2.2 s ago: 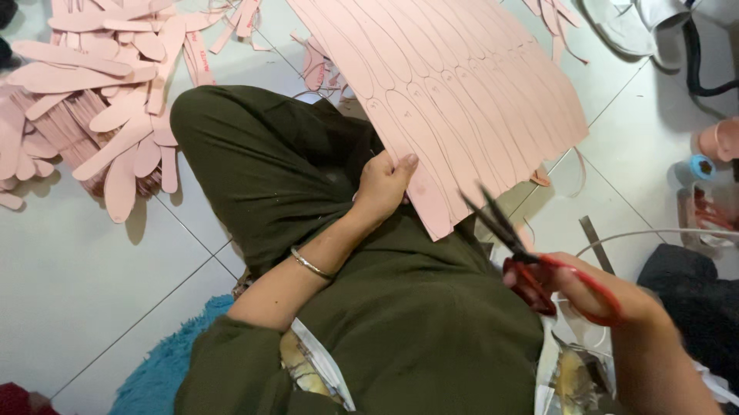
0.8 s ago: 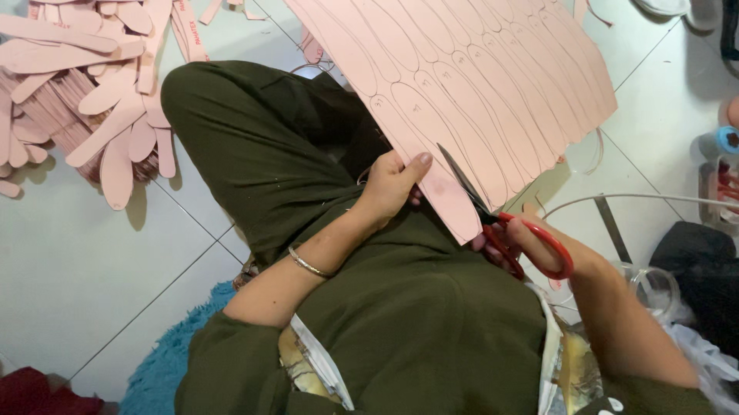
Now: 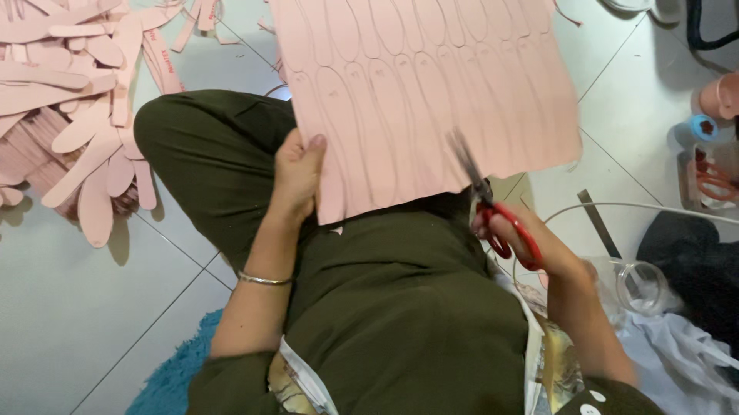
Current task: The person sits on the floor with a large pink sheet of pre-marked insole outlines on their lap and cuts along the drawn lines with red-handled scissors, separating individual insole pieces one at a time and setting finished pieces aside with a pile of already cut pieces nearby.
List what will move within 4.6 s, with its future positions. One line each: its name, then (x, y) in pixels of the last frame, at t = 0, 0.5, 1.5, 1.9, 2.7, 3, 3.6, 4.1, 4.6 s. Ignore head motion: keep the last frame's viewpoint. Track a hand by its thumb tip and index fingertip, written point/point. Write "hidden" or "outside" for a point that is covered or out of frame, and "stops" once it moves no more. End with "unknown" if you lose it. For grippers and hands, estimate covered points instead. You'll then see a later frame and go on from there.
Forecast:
large pink sheet with insole outlines: (421, 63) (362, 74) (409, 35) (397, 58) (414, 61) (431, 67) (425, 57) (430, 69) (429, 80)
red-handled scissors: (486, 199) (551, 172) (613, 138) (589, 134) (462, 216) (469, 211) (461, 208) (471, 206) (472, 217)
left hand: (321, 137)/(326, 131) (243, 137)/(245, 126) (260, 129)/(268, 118) (317, 129)/(325, 127) (381, 143)/(372, 128) (399, 150)/(388, 125) (396, 137)/(397, 132) (406, 153)/(413, 152) (402, 162)/(409, 160)
right hand: (493, 221)/(483, 228) (510, 171)/(519, 160) (579, 127)/(583, 123) (572, 134)/(556, 132) (471, 221)/(460, 249) (493, 206)/(468, 248) (475, 212)/(470, 249) (491, 211)/(459, 244) (483, 224)/(484, 246)

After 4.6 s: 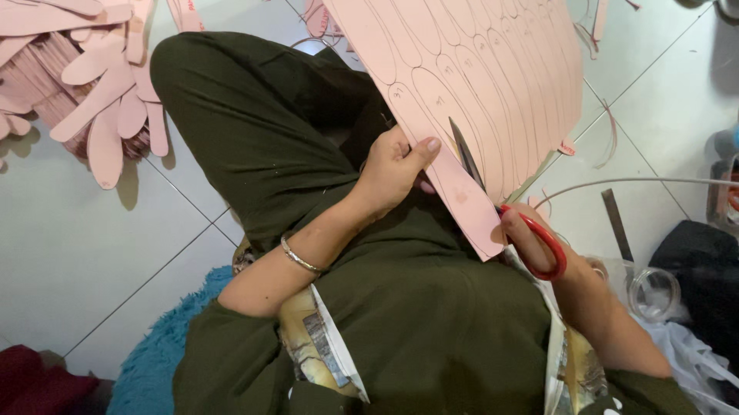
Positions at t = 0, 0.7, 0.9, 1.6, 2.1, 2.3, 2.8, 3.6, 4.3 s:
red-handled scissors: (497, 207) (492, 205) (491, 201) (486, 189) (481, 189) (480, 180) (475, 184) (470, 170) (469, 166)
left hand: (434, 140)/(441, 139) (431, 150)/(438, 155) (433, 151)/(442, 161) (437, 147)/(444, 159) (423, 121)/(430, 130) (425, 131)/(434, 137) (423, 135)/(433, 139) (416, 119)/(424, 127) (418, 118)/(424, 134)
right hand: (509, 217)/(504, 239) (504, 216)/(494, 239) (505, 212)/(499, 234) (494, 199)/(485, 219) (486, 201)/(481, 215) (490, 183)/(484, 210) (477, 192)/(477, 214) (476, 174)/(448, 199) (470, 176)/(473, 196)

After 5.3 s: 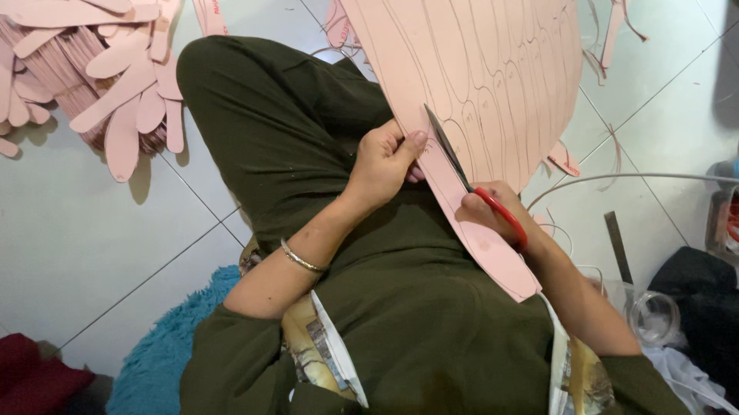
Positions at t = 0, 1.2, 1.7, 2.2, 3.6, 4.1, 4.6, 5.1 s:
large pink sheet with insole outlines: (485, 81) (394, 29) (394, 29) (394, 29) (407, 10) (430, 6) (452, 34) (455, 31)
red-handled scissors: (472, 190) (506, 188) (487, 179) (489, 176) (488, 174) (510, 190) (497, 226) (494, 219)
left hand: (421, 133)/(428, 141) (345, 110)/(284, 87) (709, 369)/(694, 331) (664, 390)/(677, 366) (432, 117)/(421, 135) (443, 121)/(439, 78) (445, 151)/(429, 110) (454, 162)/(451, 156)
right hand: (461, 196)/(474, 216) (487, 190)/(495, 184) (457, 176)/(487, 173) (457, 176)/(492, 172) (457, 176)/(490, 174) (485, 197)/(488, 186) (501, 247)/(482, 241) (491, 235)/(482, 238)

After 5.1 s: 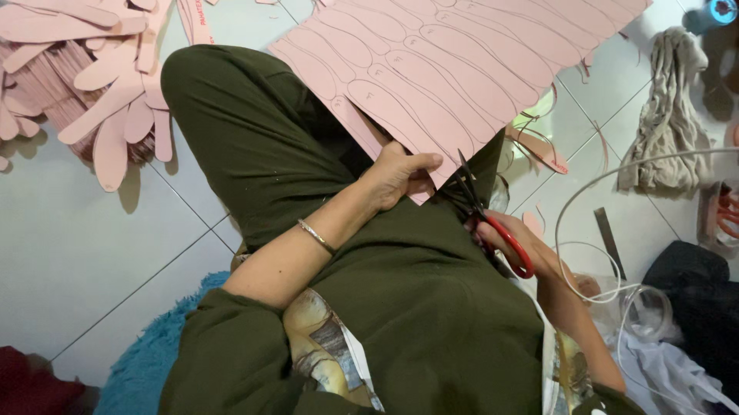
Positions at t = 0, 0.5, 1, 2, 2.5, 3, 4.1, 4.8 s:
large pink sheet with insole outlines: (430, 29) (427, 43) (434, 51) (433, 53) (432, 31) (438, 43) (443, 54) (456, 48)
red-handled scissors: (480, 212) (475, 204) (473, 201) (474, 205) (467, 205) (468, 203) (468, 205) (482, 214)
left hand: (438, 157)/(436, 152) (437, 165)/(438, 155) (436, 167)/(437, 158) (436, 165)/(434, 155) (426, 155)/(426, 159) (433, 167)/(437, 166) (434, 162)/(435, 162) (432, 153)/(419, 115)
right hand: (478, 228)/(470, 232) (476, 218)/(466, 224) (471, 213)/(466, 223) (465, 218)/(479, 235) (460, 217)/(470, 229) (458, 214)/(473, 233) (456, 218)/(464, 232) (469, 229)/(472, 231)

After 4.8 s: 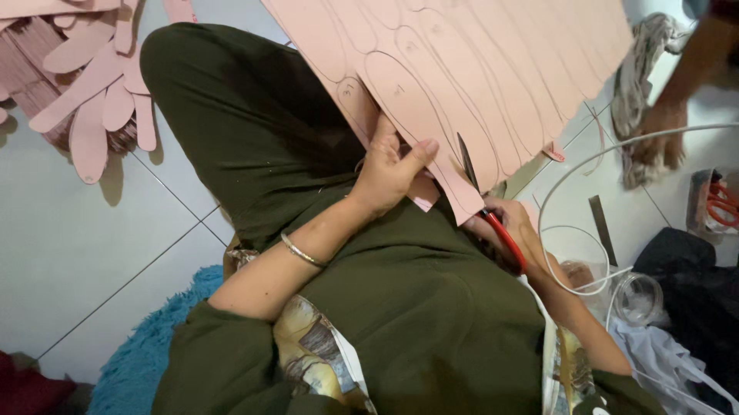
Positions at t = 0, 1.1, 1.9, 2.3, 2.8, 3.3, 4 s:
large pink sheet with insole outlines: (462, 29) (471, 29) (438, 33) outside (464, 11) (455, 19) (449, 32)
red-handled scissors: (483, 207) (488, 216) (472, 198) (478, 194) (470, 188) (519, 248) (504, 217)
left hand: (433, 144)/(419, 103) (441, 158)/(433, 121) (420, 144)/(408, 118) (436, 128)/(428, 86) (424, 125)/(416, 102) (418, 130)/(411, 99) (418, 135)/(410, 106)
right hand: (469, 222)/(471, 224) (471, 228)/(479, 236) (461, 210)/(463, 221) (464, 209)/(469, 206) (456, 204)/(459, 209) (545, 275)/(509, 260) (528, 228)/(490, 244)

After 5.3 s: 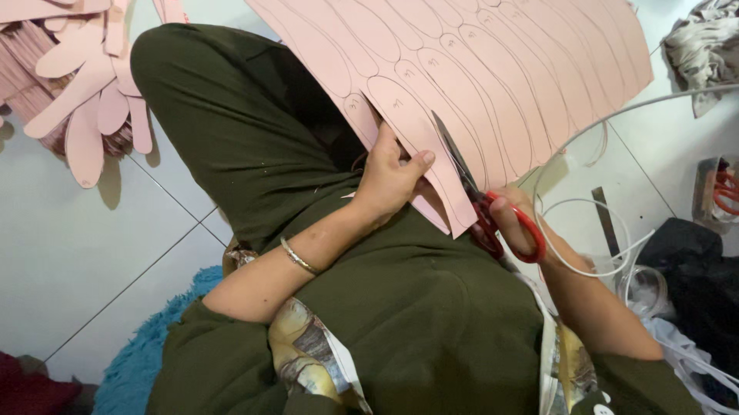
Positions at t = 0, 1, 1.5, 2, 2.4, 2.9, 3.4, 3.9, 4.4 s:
large pink sheet with insole outlines: (462, 40) (456, 36) (462, 40) (465, 41) (493, 41) (500, 52) (496, 51) (488, 46) (496, 53)
left hand: (432, 155)/(417, 116) (423, 131)/(418, 107) (430, 142)/(424, 118) (423, 120)/(423, 107) (434, 140)/(441, 127) (443, 148)/(447, 133) (445, 149)/(450, 137) (435, 122)/(445, 126) (436, 130)/(445, 130)
right hand: (498, 201)/(477, 223) (480, 212)/(475, 231) (491, 202)/(476, 209) (477, 204)/(476, 217) (476, 205)/(483, 212) (492, 202)/(487, 214) (491, 213)/(470, 209) (490, 207)/(482, 212) (490, 204)/(491, 213)

